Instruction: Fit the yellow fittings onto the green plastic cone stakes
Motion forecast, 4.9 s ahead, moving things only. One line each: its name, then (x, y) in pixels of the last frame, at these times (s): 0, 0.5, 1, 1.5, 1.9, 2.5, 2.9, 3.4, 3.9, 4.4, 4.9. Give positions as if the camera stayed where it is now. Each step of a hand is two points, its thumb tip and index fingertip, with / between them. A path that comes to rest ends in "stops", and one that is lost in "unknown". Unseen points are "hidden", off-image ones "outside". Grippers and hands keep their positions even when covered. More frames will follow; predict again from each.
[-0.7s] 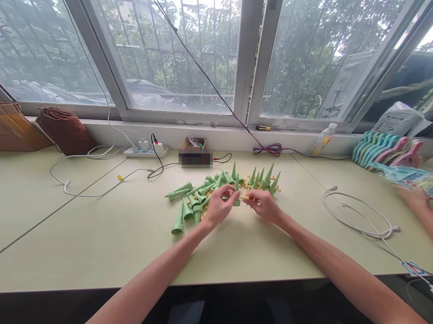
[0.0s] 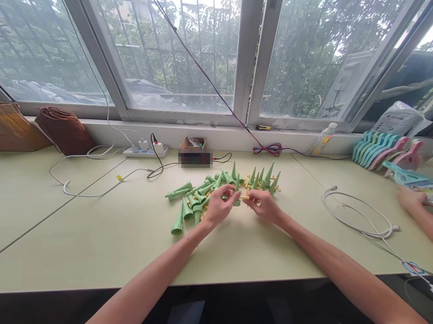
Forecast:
right hand: (243, 199)/(246, 205) (244, 200)/(246, 205) (244, 199)/(246, 205) (244, 199)/(246, 206) (243, 199)/(247, 206) (245, 197)/(250, 205) (245, 196)/(253, 205) (249, 192)/(253, 200) stops

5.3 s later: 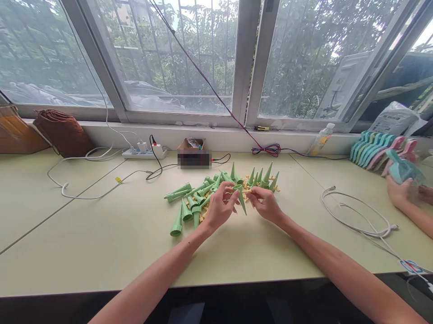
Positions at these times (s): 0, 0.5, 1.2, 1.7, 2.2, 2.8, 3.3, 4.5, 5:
left hand: (240, 192)/(236, 188) (236, 189)/(232, 200) (231, 184)/(232, 197) (237, 186)/(232, 204) (237, 189)/(233, 203) (243, 194)/(234, 206) (243, 201)/(233, 210) (241, 198)/(235, 203) (240, 196)/(233, 204)

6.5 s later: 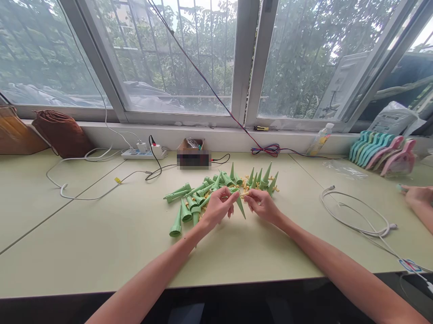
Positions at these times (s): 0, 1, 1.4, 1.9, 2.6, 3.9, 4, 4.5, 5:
left hand: (241, 193)/(229, 202) (239, 191)/(226, 204) (238, 190)/(229, 198) (241, 194)/(232, 194) (242, 197)/(236, 192) stops
right hand: (244, 196)/(249, 204) (242, 199)/(248, 207) (242, 200)/(247, 206) (242, 200)/(242, 198) stops

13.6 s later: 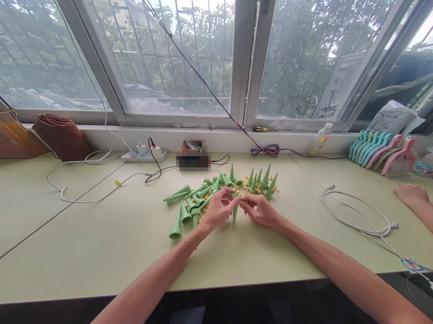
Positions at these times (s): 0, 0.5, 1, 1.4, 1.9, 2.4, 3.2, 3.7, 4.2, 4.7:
right hand: (240, 204)/(238, 208) (240, 203)/(241, 209) (240, 203)/(242, 207) (240, 204)/(241, 207) (240, 204)/(243, 209) (240, 204)/(246, 210) stops

